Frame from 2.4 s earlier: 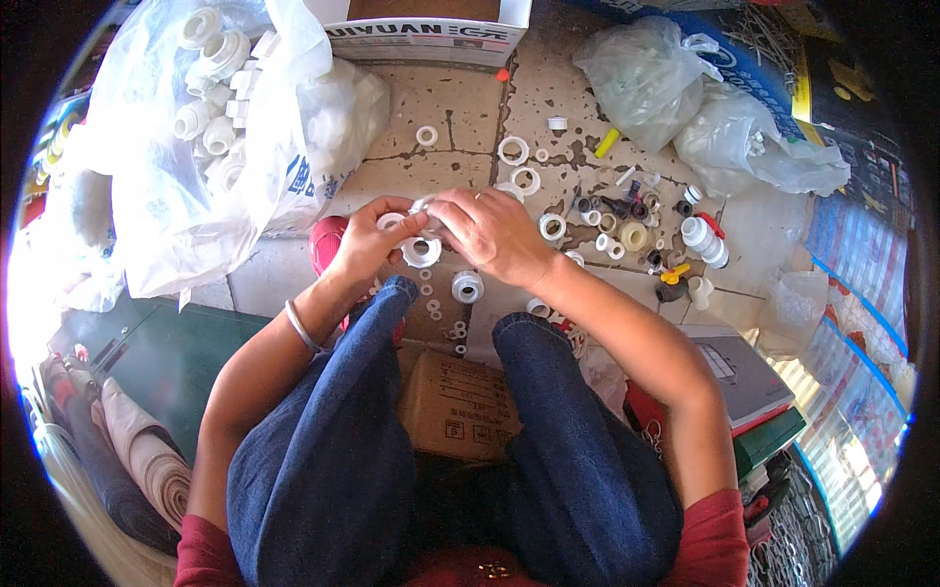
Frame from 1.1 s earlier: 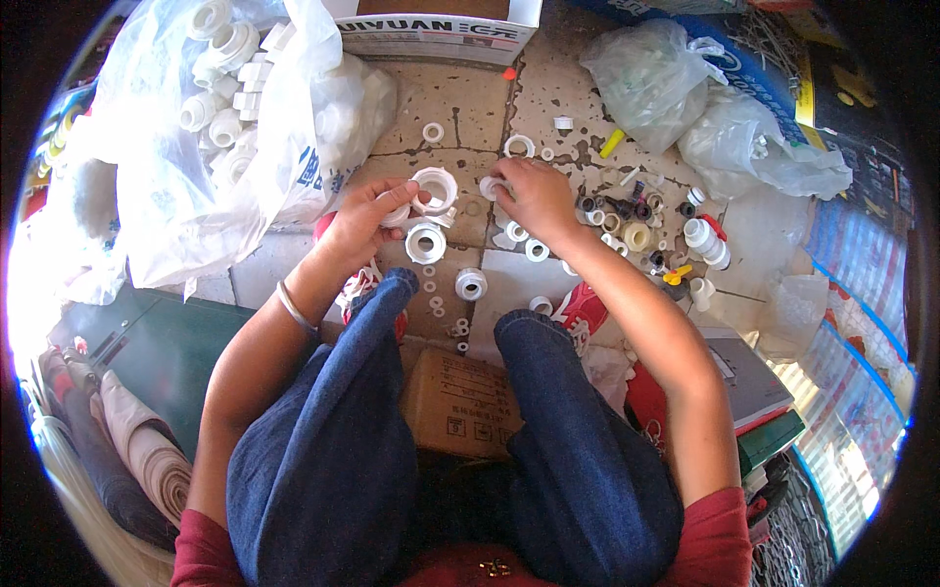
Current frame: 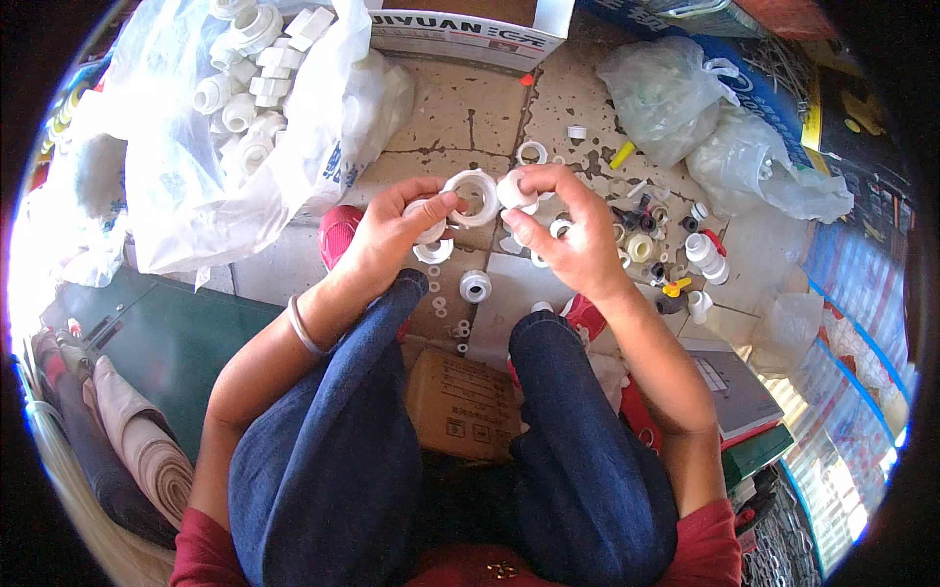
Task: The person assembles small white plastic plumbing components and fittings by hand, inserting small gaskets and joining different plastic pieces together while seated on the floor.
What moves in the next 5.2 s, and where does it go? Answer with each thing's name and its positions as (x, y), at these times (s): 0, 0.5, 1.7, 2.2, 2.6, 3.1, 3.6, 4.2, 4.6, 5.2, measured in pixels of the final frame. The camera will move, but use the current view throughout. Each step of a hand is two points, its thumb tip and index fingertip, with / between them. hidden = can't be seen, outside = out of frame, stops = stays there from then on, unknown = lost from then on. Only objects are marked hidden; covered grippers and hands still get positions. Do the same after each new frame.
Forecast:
white plastic union nut: (470, 198) (482, 214) (444, 186) (462, 201) (494, 230) (504, 231) (501, 236) (530, 235) (539, 247) (562, 256)
white threaded union body: (425, 220) (434, 233) (411, 218) (425, 227) (448, 235) (454, 241) (456, 242) (485, 240) (512, 245) (512, 248)
white plastic flanged insert: (515, 191) (499, 220) (578, 196) stops
white plastic flanged insert: (539, 257) (539, 257) (539, 257) (539, 248) (511, 239) (506, 237) (502, 242) (547, 239) (554, 250) (559, 256)
left hand: (451, 193)/(459, 194) (475, 223)/(469, 205) (421, 180)/(435, 191) (441, 200)/(450, 198) (489, 237)/(479, 222) (495, 255)/(484, 223) (490, 240)/(490, 218) (492, 262)/(498, 209) (513, 276)/(508, 223) (495, 250)/(515, 217)
right hand: (508, 220)/(522, 194) (501, 234)/(508, 219) (585, 205)/(586, 189) (533, 264)/(545, 235) (500, 270)/(518, 212) (515, 247)/(519, 222) (502, 256)/(512, 226) (532, 276)/(540, 207) (530, 290)/(539, 216) (564, 298)/(571, 212)

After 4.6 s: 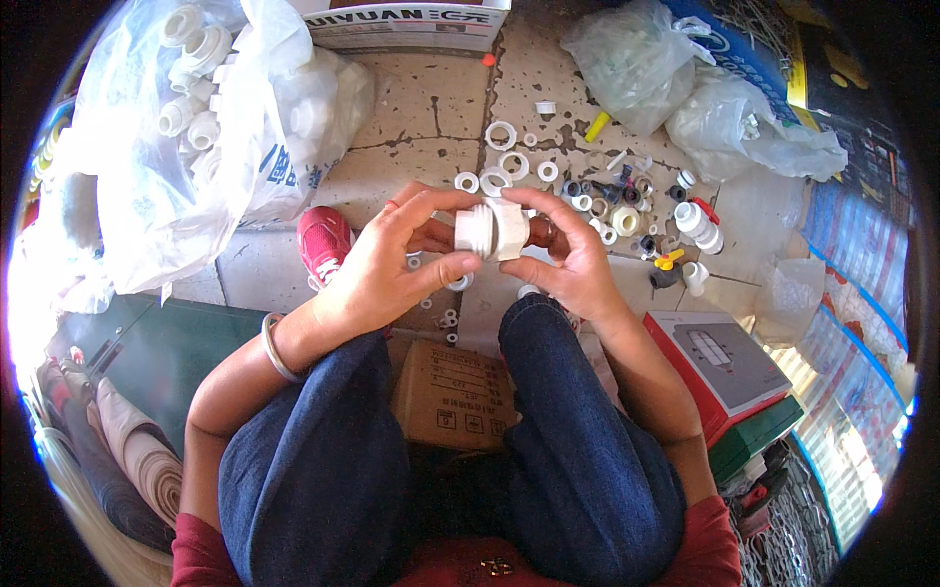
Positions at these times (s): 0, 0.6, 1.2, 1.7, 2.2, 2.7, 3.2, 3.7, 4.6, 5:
white plastic union nut: (508, 229) (529, 235) (473, 271) (441, 239) (448, 229) (481, 232) (483, 234) (484, 222) (497, 255) (502, 258)
white threaded union body: (476, 229) (474, 232) (418, 266) (405, 270) (410, 268) (428, 263) (428, 275) (441, 253) (462, 235) (456, 231)
white plastic flanged insert: (521, 230) (523, 235) (474, 271) (439, 242) (449, 229) (484, 235) (484, 235) (484, 224) (497, 255) (502, 258)
translucent ring gasket: hidden hidden hidden (571, 187) (556, 161) (493, 237) (489, 235) (493, 224) (473, 241) (472, 234)
left hand: (479, 261)/(472, 206) (453, 235)/(477, 199) (422, 243)/(444, 248) (440, 243)/(441, 232) (440, 246)/(439, 205) (468, 265)/(466, 203) (457, 231)/(468, 211) (457, 233)/(471, 201) (448, 209)/(470, 207) (462, 235)/(473, 205)
right hand: (502, 275)/(505, 197) (534, 279)/(536, 188) (479, 312)/(496, 240) (563, 184)/(572, 174) (556, 177)/(557, 178) (503, 236)/(519, 235) (507, 239)/(522, 233) (517, 232)/(522, 226) (486, 242)/(497, 231) (494, 236)/(508, 232)

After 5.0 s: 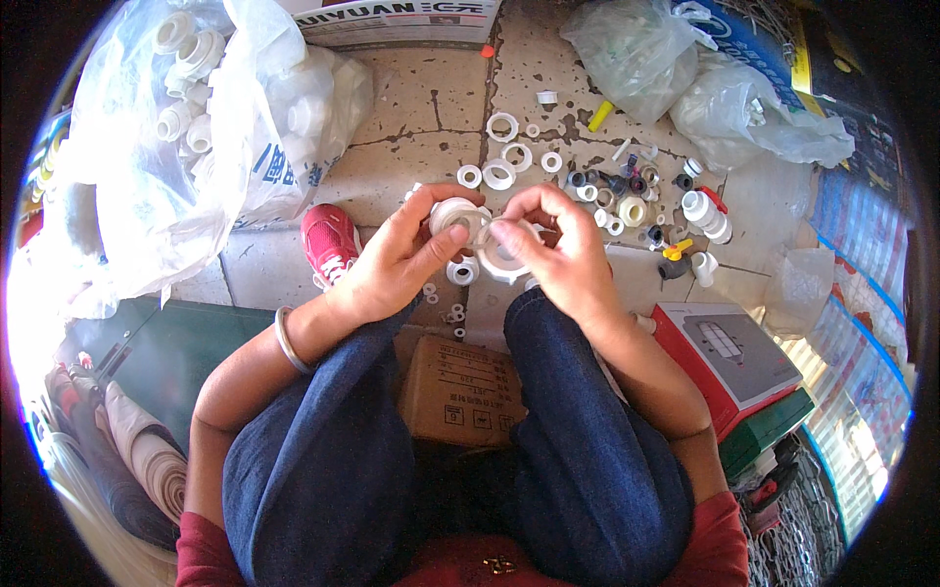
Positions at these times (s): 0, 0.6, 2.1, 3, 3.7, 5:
white plastic union nut: (505, 251) (515, 260) (495, 251) (554, 223) (491, 256) (487, 266)
white threaded union body: (458, 225) (462, 228) (468, 233) (463, 194) (466, 220) (499, 226)
white plastic flanged insert: (505, 251) (515, 261) hidden (554, 223) (488, 252) (487, 264)
translucent ring gasket: (474, 227) (490, 233) hidden hidden (539, 235) (539, 235)
translucent ring gasket: hidden hidden hidden hidden (650, 181) (512, 227)
left hand: (464, 229)/(475, 198) (461, 235)/(478, 192) (458, 256)/(479, 203) (453, 198)/(470, 174) (427, 181)/(503, 211) (460, 209)/(519, 217)
right hand: (497, 229)/(511, 224) (491, 237)/(505, 228) (472, 285)/(504, 207) (551, 261)/(554, 183) (645, 176)/(648, 173) (528, 229)/(539, 211)

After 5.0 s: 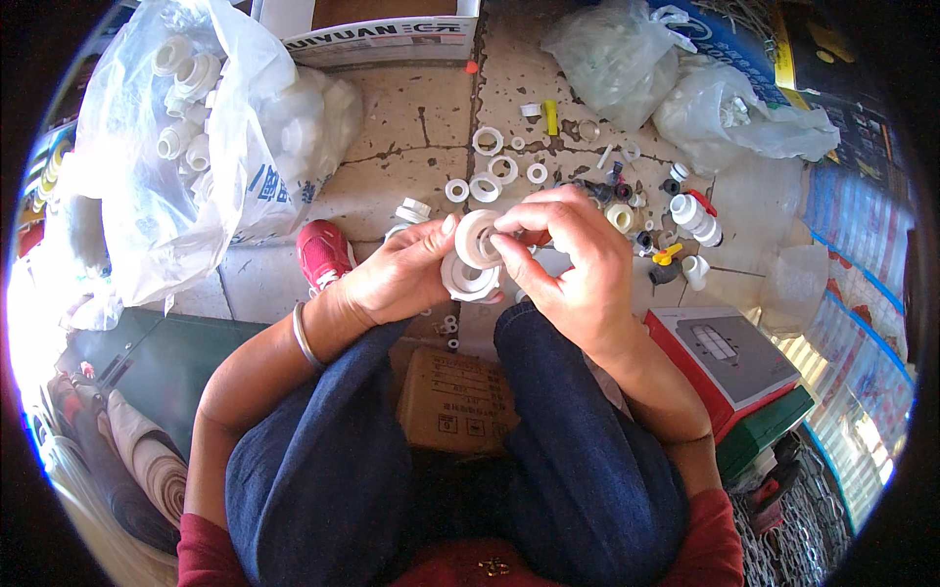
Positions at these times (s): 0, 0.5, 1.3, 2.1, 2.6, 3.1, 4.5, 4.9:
white plastic union nut: (470, 276) (467, 285) (474, 284) (467, 269) (463, 232) (459, 210) (455, 232) (460, 231)
white threaded union body: (480, 238) (482, 243) (477, 248) (498, 210) (488, 171) (489, 154) (493, 165) (497, 159)
white plastic flanged insert: (470, 274) (467, 284) hidden (467, 271) (460, 232) (459, 212) (453, 232) (457, 231)
translucent ring gasket: (489, 238) (491, 241) (480, 249) (498, 214) (489, 174) (489, 156) (493, 165) (497, 162)
left hand: (441, 222)/(500, 228) (478, 243)/(502, 214) (471, 268)/(484, 202) (487, 238)/(490, 180) (474, 189)/(479, 138) (475, 177)/(478, 121) (475, 171)/(484, 132) (476, 175)/(483, 131)
right hand: (505, 239)/(514, 221) (499, 242)/(517, 232) (496, 263)/(503, 241) (512, 230)/(519, 183) (507, 182)/(512, 150) (501, 173)/(502, 123) (519, 170)/(515, 133) (512, 184)/(518, 134)

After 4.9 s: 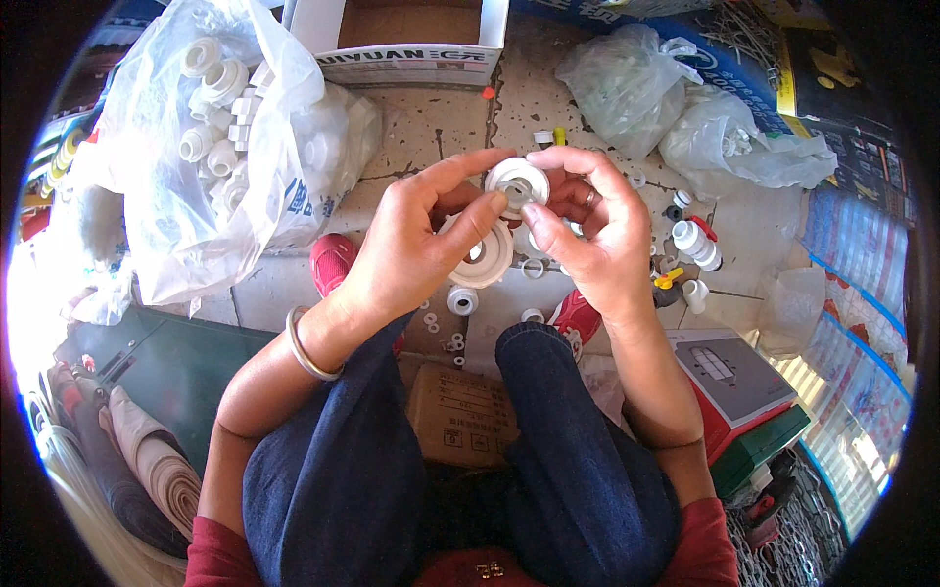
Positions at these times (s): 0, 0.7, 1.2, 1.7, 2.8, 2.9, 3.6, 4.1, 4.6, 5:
white plastic union nut: (479, 252) (479, 249) (484, 265) (474, 265) (479, 279) (477, 277) (472, 278) (442, 241) (435, 244) hidden
white threaded union body: (517, 186) (513, 184) (529, 207) (527, 220) (514, 214) (511, 211) (520, 217) (511, 227) (515, 234) (513, 279)
white plastic flanged insert: (476, 252) (478, 251) (483, 265) hidden (476, 277) (474, 274) hidden hidden hidden hidden
translucent ring gasket: (517, 189) (513, 187) (529, 204) (530, 215) (514, 207) (511, 204) (520, 211) (517, 218) (518, 227) (516, 273)
left hand: (497, 201)/(504, 158) (496, 212)/(508, 156) (505, 234)/(528, 173) (492, 248)/(525, 189) (498, 214)/(515, 183) (494, 210)/(509, 180) (496, 225)/(512, 188) (470, 226)/(508, 210) (481, 253)/(507, 219) (471, 269)/(493, 265)
right hand: (530, 210)/(537, 164) (537, 202)/(537, 168) (548, 209)/(560, 191) (525, 218)/(559, 201) (518, 209)/(550, 200) (518, 209)/(546, 197) (536, 211)/(549, 192) (527, 217)/(535, 204) (540, 223)/(545, 214) (528, 246)/(524, 239)

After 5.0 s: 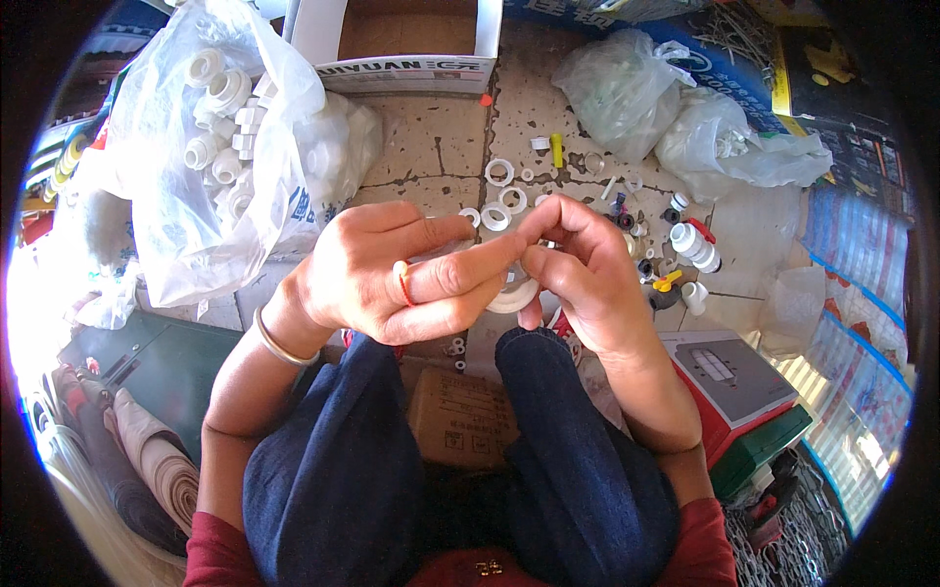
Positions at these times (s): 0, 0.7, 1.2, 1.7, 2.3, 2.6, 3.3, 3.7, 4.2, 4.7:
white threaded union body: (508, 282) (483, 311) (499, 304) (500, 310) (495, 320) (496, 317) (506, 328) (516, 327) (517, 342) (509, 337)
translucent ring gasket: (511, 276) (486, 302) (500, 297) (500, 304) (495, 314) (498, 311) (508, 324) (518, 321) (515, 337) (507, 333)
left hand: (468, 272)/(488, 268) (481, 300)/(484, 287) (468, 305)/(491, 291) (473, 304)/(497, 318) (473, 316)/(479, 306) (470, 311)/(487, 313) (477, 327)/(488, 345) (474, 317)/(506, 343) (477, 326)/(501, 356) (481, 331)/(496, 342)
right hand: (522, 250)/(518, 243) (501, 274)/(516, 253) (518, 271)/(529, 240) (514, 339)/(516, 294) (515, 341)/(515, 318) (520, 340)/(531, 309) (522, 309)/(543, 301) (533, 298)/(545, 283) (536, 334)/(528, 296) (536, 360)/(516, 313)

